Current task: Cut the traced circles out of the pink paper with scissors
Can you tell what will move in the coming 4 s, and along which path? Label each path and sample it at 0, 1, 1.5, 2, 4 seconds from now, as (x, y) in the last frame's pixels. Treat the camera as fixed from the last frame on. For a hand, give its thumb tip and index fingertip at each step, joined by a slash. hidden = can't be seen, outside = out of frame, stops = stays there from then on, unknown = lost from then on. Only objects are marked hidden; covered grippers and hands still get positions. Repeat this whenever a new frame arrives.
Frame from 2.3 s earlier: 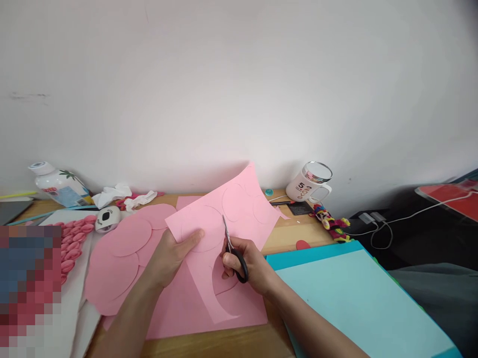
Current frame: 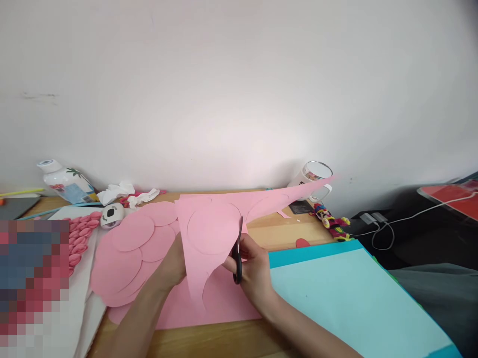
black-handled scissors: (238, 253) (231, 256) (229, 257) (234, 248) (233, 246)
pink paper sheet with traced circles: (228, 217) (221, 214) (218, 215) (222, 219) hidden
left hand: (211, 251)/(214, 238) (227, 244)/(232, 252) (195, 223)/(198, 218) (210, 238)/(221, 238) unknown
right hand: (218, 257)/(231, 256) (210, 276)/(221, 243) (214, 274)/(217, 254) (221, 256)/(226, 252) (222, 251)/(226, 254)

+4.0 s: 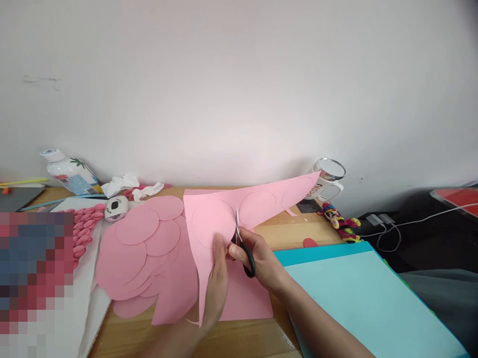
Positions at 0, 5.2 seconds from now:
right hand: (230, 249)/(233, 251) (232, 259)/(235, 254)

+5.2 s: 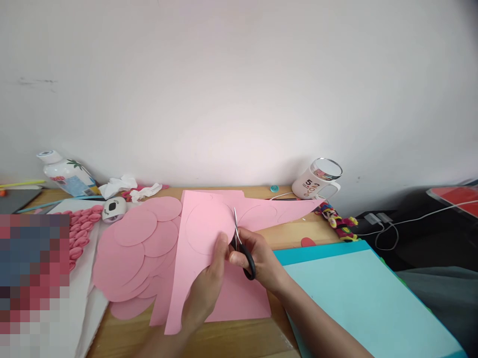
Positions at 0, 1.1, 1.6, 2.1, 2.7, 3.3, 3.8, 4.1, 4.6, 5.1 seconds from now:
left hand: (217, 239)/(215, 239) (221, 234)/(223, 256) (224, 232)/(226, 252) (224, 233)/(224, 234) (224, 234)/(227, 240) (224, 233)/(228, 246) (221, 233)/(223, 254) (221, 232)/(223, 256) (225, 235)/(226, 240) (223, 233)/(225, 241)

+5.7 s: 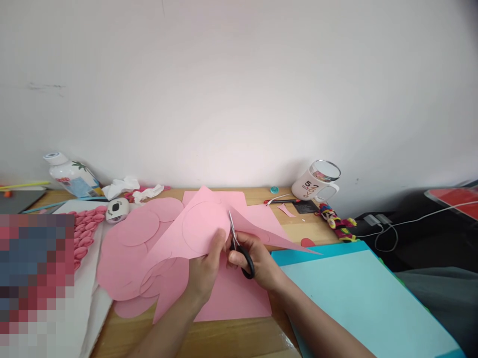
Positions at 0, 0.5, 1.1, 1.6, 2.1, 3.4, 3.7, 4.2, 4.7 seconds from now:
left hand: (223, 230)/(224, 242) (222, 231)/(222, 246) (225, 231)/(226, 251) (224, 231)/(226, 248) (222, 229)/(222, 250) (223, 229)/(226, 251) (226, 233)/(230, 246) (228, 235)/(233, 244) (228, 236)/(232, 249)

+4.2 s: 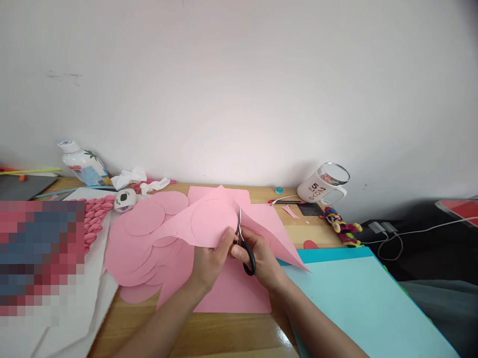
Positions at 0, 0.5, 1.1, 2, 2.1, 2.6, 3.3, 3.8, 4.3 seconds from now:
left hand: (232, 231)/(237, 240) (232, 232)/(236, 244) (230, 229)/(233, 243) (231, 231)/(232, 234) (231, 230)/(232, 238) (231, 230)/(233, 242) (231, 232)/(234, 232) (231, 231)/(232, 243) (229, 229)/(224, 246)

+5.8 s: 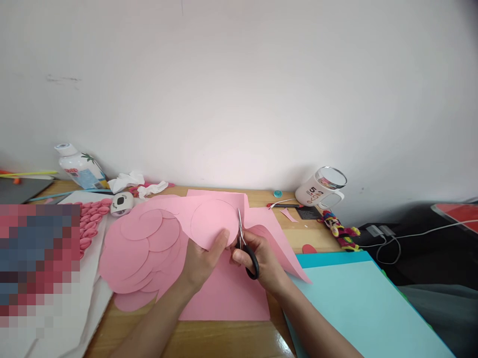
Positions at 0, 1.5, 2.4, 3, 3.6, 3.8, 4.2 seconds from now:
black-handled scissors: (243, 246) (242, 247) (234, 256) stops
pink paper sheet with traced circles: (226, 218) (225, 218) (216, 218) stops
left hand: (227, 232)/(227, 243) (228, 231)/(228, 225) (212, 228)/(217, 221) (218, 234)/(223, 229) (220, 232)/(226, 253) (220, 231)/(226, 255) (214, 227)/(217, 231)
right hand: (234, 254)/(237, 255) (229, 259)/(235, 253) (229, 268)/(226, 252) (228, 263)/(226, 259) (228, 265)/(230, 257) (228, 266)/(230, 258) (223, 268)/(227, 259)

